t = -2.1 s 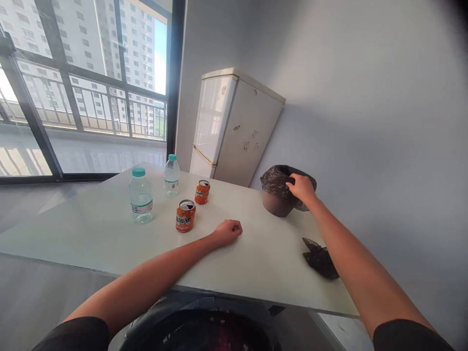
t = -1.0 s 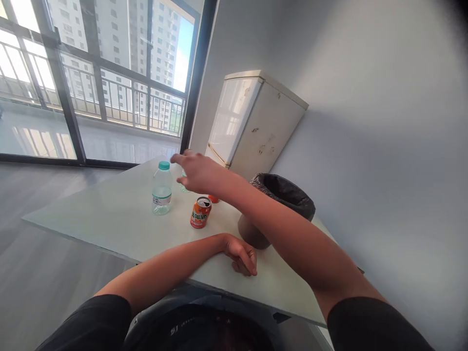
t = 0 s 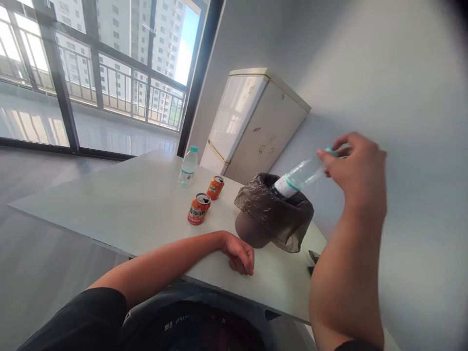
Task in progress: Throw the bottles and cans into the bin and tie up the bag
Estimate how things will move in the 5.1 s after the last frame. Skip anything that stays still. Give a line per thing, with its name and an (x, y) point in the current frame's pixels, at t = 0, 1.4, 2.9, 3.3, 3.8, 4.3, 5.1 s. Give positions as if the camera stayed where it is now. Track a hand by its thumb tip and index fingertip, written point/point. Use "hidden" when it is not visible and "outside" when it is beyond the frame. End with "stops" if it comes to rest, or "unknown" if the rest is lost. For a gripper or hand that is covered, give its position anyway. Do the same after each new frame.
clear bottle with teal cap: (189, 168) (209, 139) hidden hidden hidden hidden hidden
orange soda can: (198, 209) (198, 209) (251, 171) hidden hidden hidden hidden
orange soda can: (215, 188) (215, 188) (215, 188) (215, 188) (214, 188) (213, 187) (283, 195)
left hand: (254, 277)/(237, 260) (255, 280)/(237, 262) (257, 277)/(238, 261) (257, 276)/(238, 260) (255, 278)/(239, 261) (256, 279)/(238, 262) (257, 263)/(245, 270)
right hand: (312, 159)/(318, 158) (222, 129)/(227, 117) (256, 176)/(261, 162) (286, 188)/(293, 178) (201, 186)/(204, 174) (218, 181)/(218, 169) (322, 224)/(326, 223)

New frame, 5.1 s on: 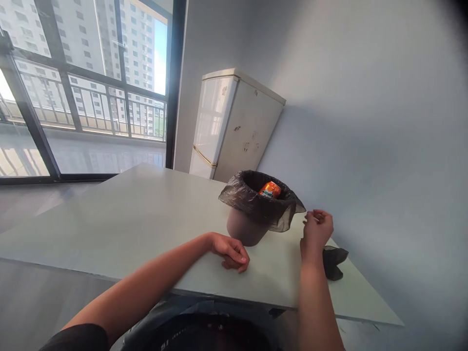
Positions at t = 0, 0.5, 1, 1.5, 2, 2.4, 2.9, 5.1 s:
black plastic trash bag: (260, 201) (267, 199) (269, 198) (273, 191) (272, 172) (266, 163) (257, 166) (260, 169)
left hand: (247, 263)/(238, 272) (233, 219)/(226, 222) (230, 189)/(213, 161) (235, 166)/(233, 142) (218, 143)/(214, 150) (199, 136)/(201, 141) (207, 124)/(211, 124) (238, 137)/(249, 134)
right hand: (308, 211)/(312, 209) (274, 223)/(272, 214) (294, 203)/(307, 189) (311, 183)/(310, 182) (318, 162)/(326, 176) (326, 154)/(334, 167) (312, 149)/(306, 151) (292, 170)/(279, 173)

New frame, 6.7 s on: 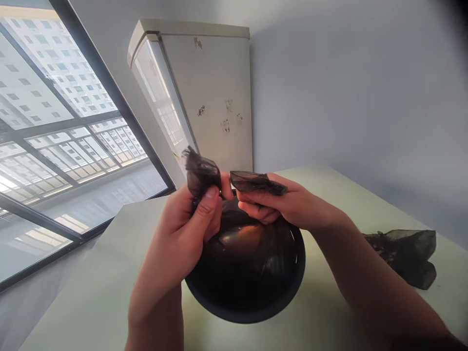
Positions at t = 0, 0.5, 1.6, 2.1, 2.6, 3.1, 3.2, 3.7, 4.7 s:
left hand: (225, 190)/(232, 206) (199, 172)/(205, 189) (227, 186)/(220, 202) (259, 225)/(250, 185) (236, 195)/(233, 224) (234, 201)/(244, 198) (242, 207)/(241, 204) (240, 208)/(246, 214) (229, 194)/(229, 219)
right hand: (239, 194)/(264, 208) (255, 213)/(243, 215) (246, 204)/(237, 198) (237, 218)/(243, 210) (235, 236)/(231, 199) (236, 183)/(247, 197) (233, 189)/(244, 199) (245, 199)/(243, 170) (236, 205)/(236, 216)

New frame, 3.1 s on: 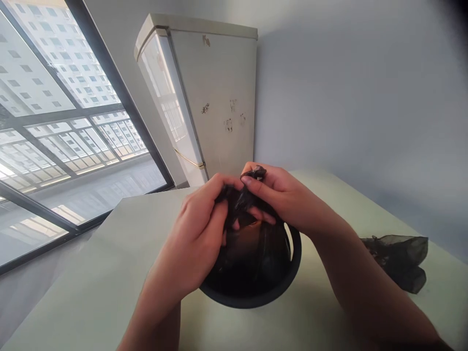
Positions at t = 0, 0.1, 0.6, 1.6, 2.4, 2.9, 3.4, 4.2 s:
black plastic trash bag: (247, 239) (250, 235) (251, 234) (240, 231) (241, 228) (250, 234) (246, 233) (249, 239)
left hand: (236, 195)/(246, 193) (243, 201)/(243, 198) (241, 202)/(247, 209) (232, 187)/(231, 212) (206, 189)/(205, 209) (247, 206)/(250, 197) (234, 195)/(236, 191) (260, 213)/(259, 200)
right hand: (239, 177)/(248, 192) (237, 183)/(246, 194) (247, 194)/(246, 166) (238, 199)/(238, 209) (272, 192)/(303, 206) (249, 188)/(248, 194) (251, 204)/(237, 179) (242, 199)/(248, 197)

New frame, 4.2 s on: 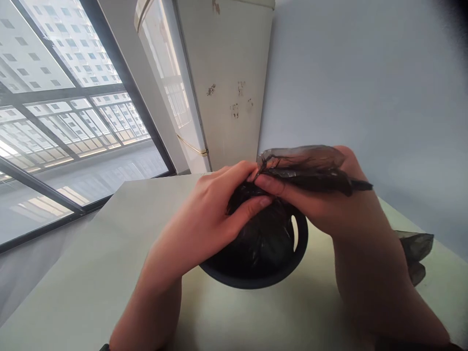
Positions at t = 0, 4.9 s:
black plastic trash bag: (256, 228) (308, 202)
black plastic trash bag: (415, 253) (269, 134)
left hand: (269, 202)/(268, 189) (229, 169)/(215, 132)
right hand: (252, 185)/(257, 185) (306, 99)/(282, 138)

